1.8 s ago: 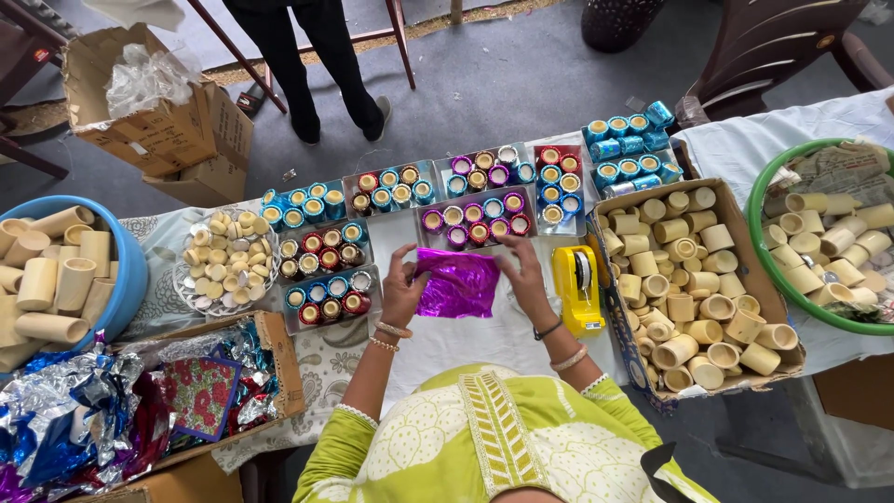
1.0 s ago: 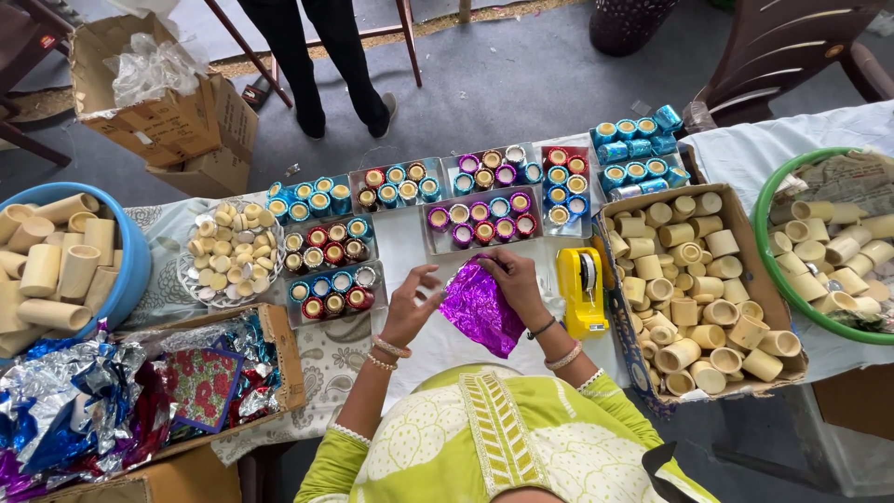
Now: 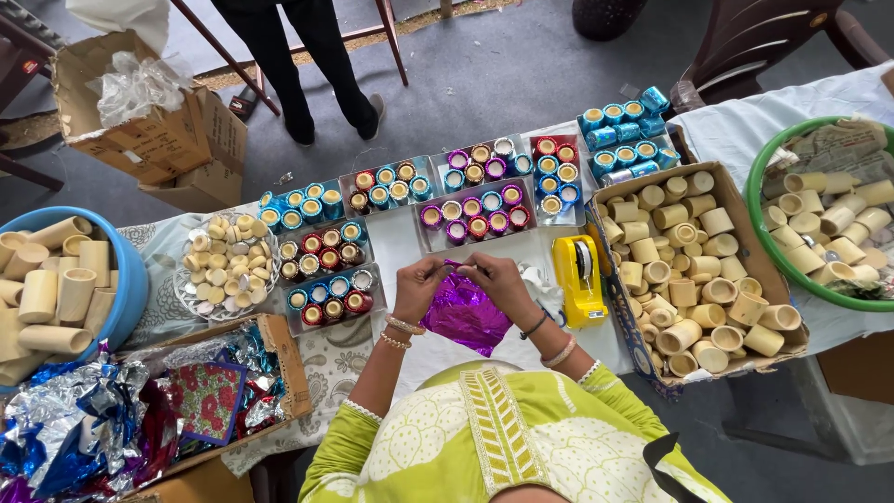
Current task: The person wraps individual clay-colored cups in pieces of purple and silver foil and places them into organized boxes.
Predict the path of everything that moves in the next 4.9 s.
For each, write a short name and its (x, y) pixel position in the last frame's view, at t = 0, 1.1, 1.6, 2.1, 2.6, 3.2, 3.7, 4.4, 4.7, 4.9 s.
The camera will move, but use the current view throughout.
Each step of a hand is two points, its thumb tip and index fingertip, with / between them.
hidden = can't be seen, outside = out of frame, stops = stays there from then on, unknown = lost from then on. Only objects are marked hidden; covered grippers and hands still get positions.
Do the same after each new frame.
purple and silver foil sheet: (465, 309) (458, 300) (458, 296) (479, 290) (464, 300) (462, 306) (458, 308) (465, 306) stops
blue-handled scissors: hidden hidden hidden hidden hidden (546, 313) (548, 309) (527, 337) stops
crumpled white cloth: (539, 285) (539, 285) (539, 285) (539, 285) (539, 285) (543, 248) stops
left hand: (449, 268)/(450, 266) (444, 273)/(440, 261) (430, 281)/(428, 276) (481, 295)/(473, 284) (465, 298)/(453, 293) (462, 305)/(458, 295) (457, 307)/(453, 298) (454, 321)/(451, 311) stops
right hand: (462, 269)/(467, 267) (460, 284)/(462, 275) (482, 279)/(483, 273) (485, 287)/(487, 285) (540, 317)/(543, 316) (538, 270)/(539, 260) (550, 323)/(546, 304) (547, 358)/(522, 324) (563, 364)/(524, 347) (562, 361)/(524, 347)

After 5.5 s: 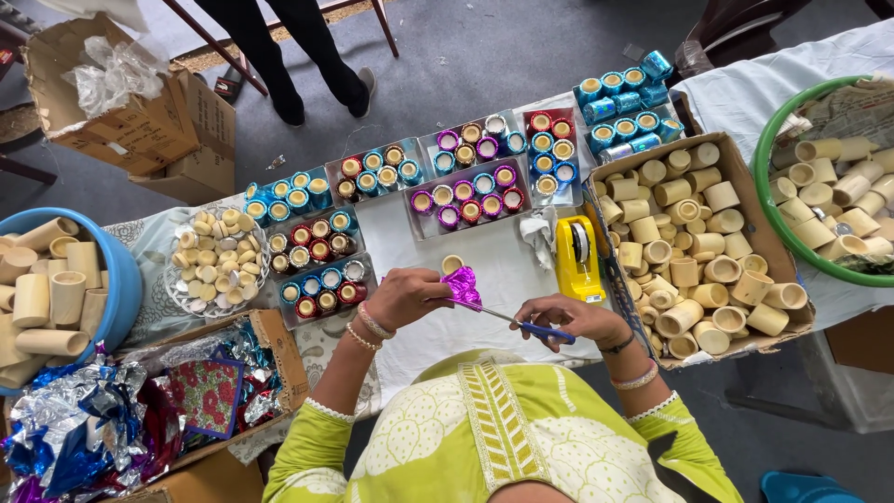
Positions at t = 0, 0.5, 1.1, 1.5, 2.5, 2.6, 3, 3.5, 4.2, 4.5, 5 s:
purple and silver foil sheet: (460, 289) (465, 293) (472, 298) (477, 295) (482, 298) (482, 307) (483, 284) (483, 285) (483, 276) (476, 271) (475, 278)
blue-handled scissors: (520, 324) (515, 324) (513, 324) (512, 323) (510, 320) (511, 320) (508, 319) (508, 319) (507, 318) stops
left hand: (453, 306)/(453, 295) (458, 307)/(454, 299) (464, 310)/(454, 303) (466, 311)/(462, 297) (461, 306)/(459, 295) (463, 306)/(460, 296) (466, 306)/(461, 292) (462, 302)/(464, 291) (472, 306)/(470, 297) (458, 307)/(470, 276) (457, 302)/(463, 259)
right hand: (553, 341)/(515, 324) (543, 348)/(513, 325) (541, 350)/(513, 331) (539, 346)/(513, 329) (537, 345)/(513, 330) (536, 347)/(511, 329) (535, 346)/(510, 326) (532, 345)/(506, 323) stops

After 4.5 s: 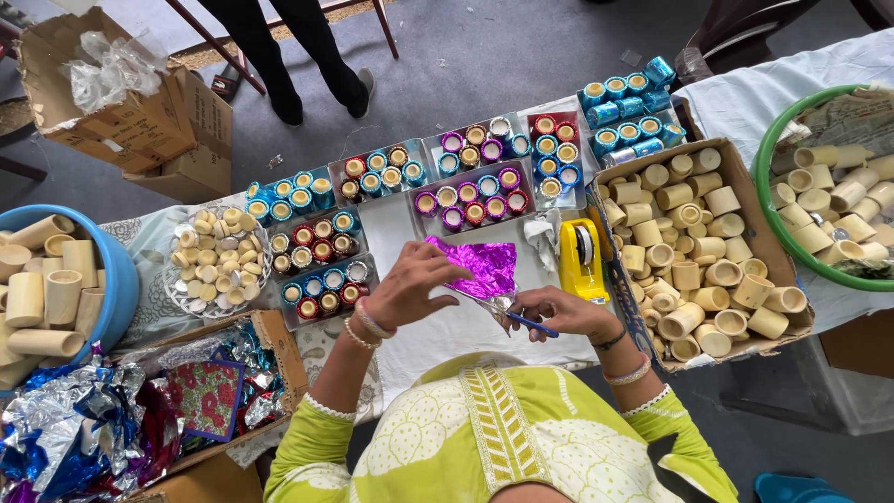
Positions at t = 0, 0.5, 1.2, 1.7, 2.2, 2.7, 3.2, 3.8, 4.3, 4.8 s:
purple and silver foil sheet: (478, 270) (476, 277) (481, 279) (487, 282) (479, 276) (476, 281) (482, 288) (457, 278) (454, 259) (486, 278)
purple and silver foil piece: hidden hidden hidden hidden hidden hidden hidden (556, 247) (511, 262) (513, 270)
blue-handled scissors: (510, 316) (503, 316) (502, 318) (502, 317) (542, 282) (552, 299) (546, 315) stops
left hand: (459, 306)/(472, 275) (458, 301)/(465, 257) (470, 307)/(480, 261) (476, 314)/(496, 262) (468, 299)/(470, 250) (455, 283)/(454, 266) (466, 291)/(462, 271) (431, 283)/(428, 268) (430, 294)/(446, 281) (470, 318)/(488, 306)
right hand: (527, 339)/(506, 324) (528, 345)/(502, 327) (527, 345)/(503, 325) (524, 344)/(503, 327) (543, 310)/(532, 281) (553, 320)/(551, 304) (507, 274)/(508, 262) (574, 249)/(578, 243) (519, 298)/(512, 291) (535, 284)/(532, 278)

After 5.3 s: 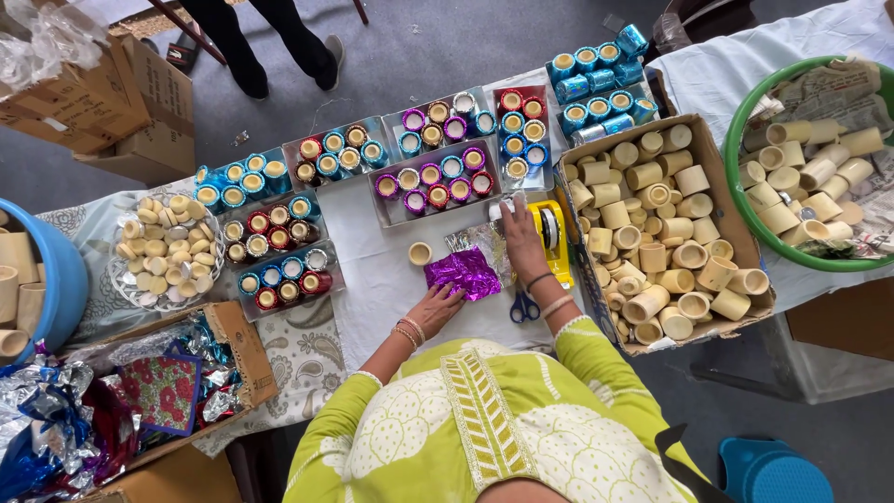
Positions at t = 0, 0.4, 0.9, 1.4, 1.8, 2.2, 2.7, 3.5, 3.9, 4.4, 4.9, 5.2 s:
purple and silver foil sheet: (462, 275) (461, 277) (455, 280) (432, 288) (423, 266) (408, 257) (412, 253) (405, 254) (364, 252) (393, 272) (396, 293) (412, 288)
blue-handled scissors: (521, 299) (521, 299) (521, 299) (521, 299) (521, 299) (521, 299) (521, 299) (521, 299) (521, 299) (504, 298) (519, 312) (515, 340)
crumpled white cloth: (503, 210) (522, 200) (502, 240) (503, 242) (503, 242) (503, 242) (503, 242) (491, 230) (476, 238) stops
left hand: (447, 311)/(464, 297) (446, 311)/(462, 297) (441, 314)/(455, 302) (423, 305)/(432, 283) (394, 262)/(393, 252) (371, 243)/(372, 246) (398, 275)/(395, 247) (382, 280)/(376, 244) (349, 279)/(345, 243) (384, 306)/(383, 300) (406, 272)/(406, 241) (401, 277)/(397, 268)
right hand: (515, 232)/(501, 204) (523, 222)/(516, 206) (503, 267)/(496, 253) (448, 263)/(443, 239) (442, 238)/(440, 242) (434, 229)/(440, 238) (445, 224)/(451, 240) (495, 233)/(491, 242) (429, 264)/(432, 240) (493, 292)/(498, 287) (519, 328)/(528, 302) (508, 360)/(508, 331)

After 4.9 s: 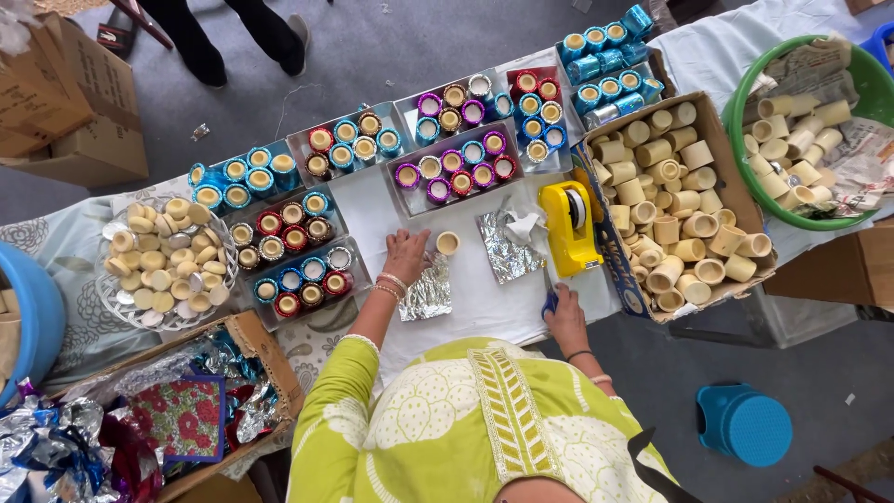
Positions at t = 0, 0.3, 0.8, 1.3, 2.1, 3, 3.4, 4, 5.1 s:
purple and silver foil sheet: (425, 286) (436, 280) (440, 290) (441, 275) (442, 268) (449, 261) (449, 273) (451, 263) (447, 275)
blue-handled scissors: (549, 293) (549, 321) (505, 281) (488, 294) (487, 282) (482, 278) (479, 278) (477, 277) (511, 268)
left hand: (431, 264)/(430, 232) (425, 269)/(419, 260) (429, 266)/(437, 261) (430, 255)/(436, 253) (432, 249)/(434, 250) (437, 252)/(442, 247) (437, 256)/(442, 250) (441, 259)/(445, 257) (439, 262)/(442, 262)
right hand: (551, 308)/(558, 282) (546, 341)/(541, 313) (507, 304)/(499, 271) (492, 316)/(478, 286) (489, 304)/(478, 273) (482, 302)/(474, 269) (482, 302)/(471, 270) (480, 301)/(469, 267) (506, 287)/(501, 257)

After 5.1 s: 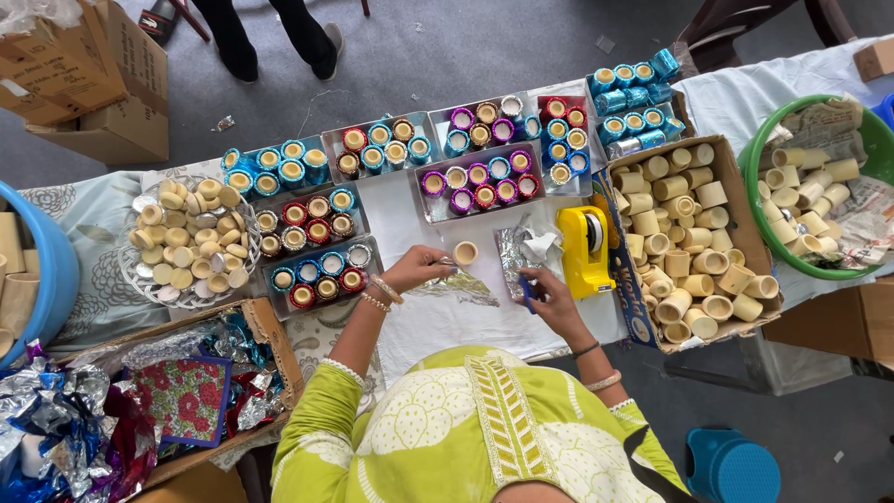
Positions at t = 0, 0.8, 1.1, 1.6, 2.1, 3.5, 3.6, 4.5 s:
purple and silver foil sheet: (458, 286) (440, 270) (455, 279) (454, 280) (455, 281) (457, 277) (457, 277) (466, 276)
blue-handled scissors: (524, 285) (551, 304) stops
left hand: (453, 273)/(455, 272) (451, 304)/(453, 295) (452, 308)/(455, 299) (419, 277)/(417, 270) (433, 274)/(435, 265) (280, 349)/(280, 347) (257, 369)/(256, 365) (250, 391)/(247, 392)
right hand: (515, 303)/(514, 273) (555, 312)/(555, 288) (485, 294)/(483, 263) (466, 262)/(476, 261) (426, 227)/(433, 213) (486, 261)/(485, 248) (492, 261)/(500, 242) (494, 257)/(493, 254)

